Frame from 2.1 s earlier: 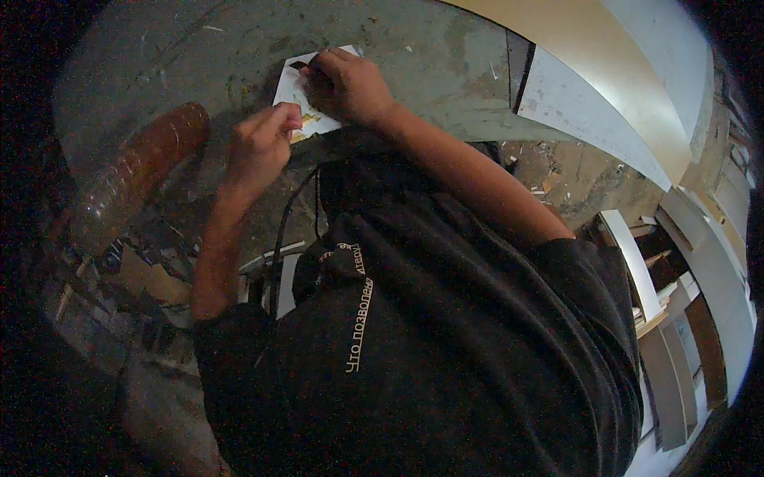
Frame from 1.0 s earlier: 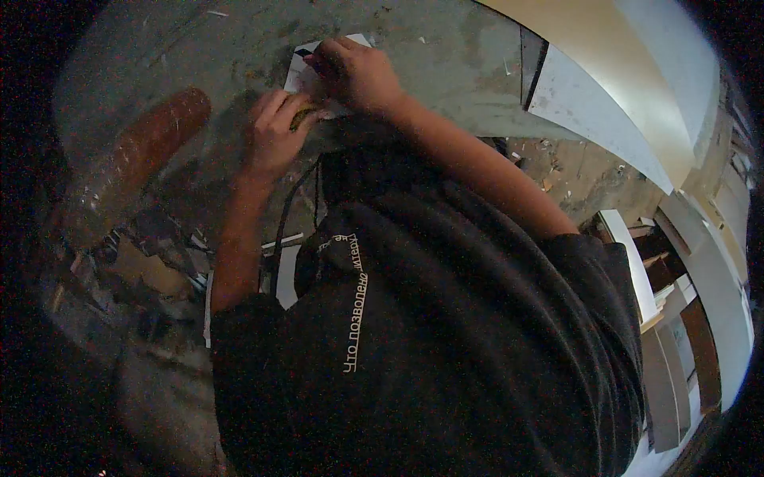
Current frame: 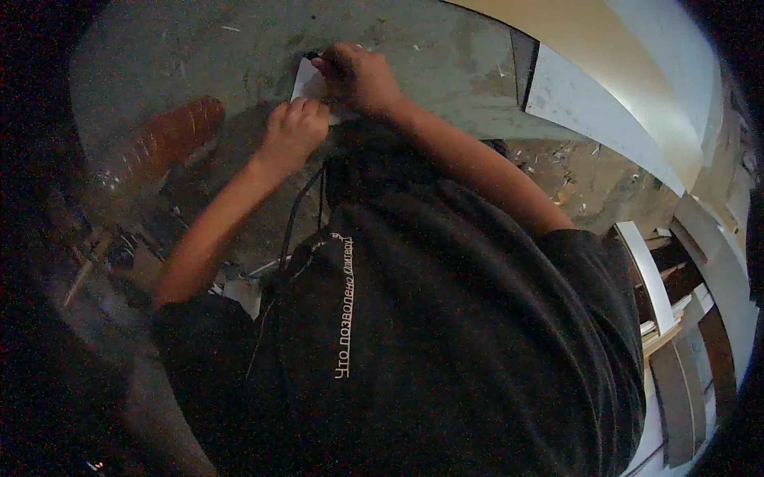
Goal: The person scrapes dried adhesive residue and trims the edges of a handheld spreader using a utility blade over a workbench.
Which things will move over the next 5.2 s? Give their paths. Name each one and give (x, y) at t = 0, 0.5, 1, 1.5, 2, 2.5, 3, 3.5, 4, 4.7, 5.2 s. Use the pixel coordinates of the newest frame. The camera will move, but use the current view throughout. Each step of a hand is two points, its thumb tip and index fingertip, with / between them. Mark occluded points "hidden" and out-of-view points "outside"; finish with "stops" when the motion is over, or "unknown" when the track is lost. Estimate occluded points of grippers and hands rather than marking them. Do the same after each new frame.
dark utility blade: (314, 56) (320, 56) (313, 58) (307, 59) (305, 65) (305, 67) stops
left hand: (309, 120)/(312, 119) (310, 113)/(300, 99) (308, 111)/(310, 110) (294, 113)/(298, 111) (274, 133)/(277, 135) (276, 130)/(277, 130) (232, 157)/(237, 154) (275, 133)/(265, 130) (268, 136)/(263, 130) (261, 139)/(262, 131) (272, 133)/(273, 123)
right hand: (317, 68)/(329, 65) (322, 67)/(333, 63) (318, 71)/(331, 67) (312, 75)/(322, 66) stops

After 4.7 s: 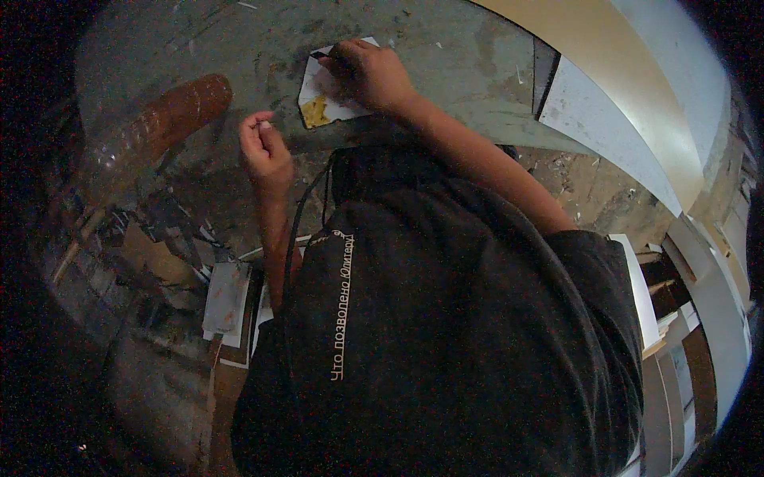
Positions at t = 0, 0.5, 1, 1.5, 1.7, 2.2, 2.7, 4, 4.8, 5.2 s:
dark utility blade: (320, 55) (321, 57) (321, 55) (322, 55) (321, 56) (321, 55) (323, 52) hidden (347, 25) (366, 29)
left hand: (267, 123)/(269, 114) (279, 118)/(280, 107) (268, 129)/(277, 106) (274, 108)/(274, 95) (271, 105)/(271, 94) (291, 105)/(289, 92) (281, 106)/(287, 99) (309, 75)/(314, 69) (294, 81)/(291, 70) (305, 82)/(303, 72)
right hand: (325, 64)/(339, 60) (324, 64)/(340, 62) (325, 66)/(340, 62) (326, 65)/(340, 61) (327, 65)/(340, 62) (325, 65)/(339, 63) (328, 56)/(342, 56) (334, 39)/(336, 50) (318, 69)/(340, 54) (327, 70)/(356, 55)

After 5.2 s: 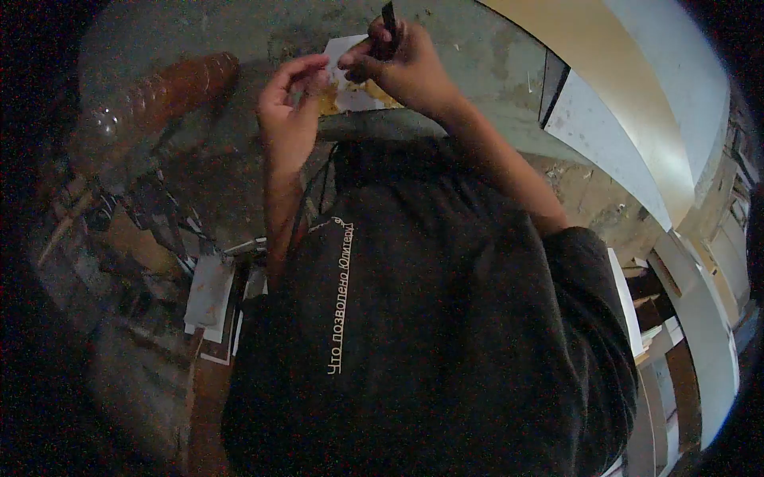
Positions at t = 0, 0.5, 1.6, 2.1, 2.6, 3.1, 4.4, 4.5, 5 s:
white glue spreader: (356, 81) (356, 81) (379, 63) (373, 74) (378, 75) (376, 75) (357, 69) (356, 69) (351, 70)
dark utility blade: (389, 21) (636, 161) hidden hidden hidden hidden (343, 91) (344, 84) (343, 69)
left hand: (321, 68)/(319, 58) (281, 71)/(289, 65) (375, 67)/(419, 12) (434, 77)/(467, 70) (437, 86)/(478, 72) (440, 83)/(479, 69) (332, 106)/(325, 100) (324, 104)/(323, 103) (307, 103)/(303, 109)
right hand: (344, 58)/(375, 46) (607, 173)/(630, 159) (354, 106)/(350, 91) (358, 126)/(363, 113) (345, 116)/(346, 111) (330, 110)/(329, 100) (351, 96)/(356, 100) (350, 87)/(359, 94) (346, 76)/(353, 77)

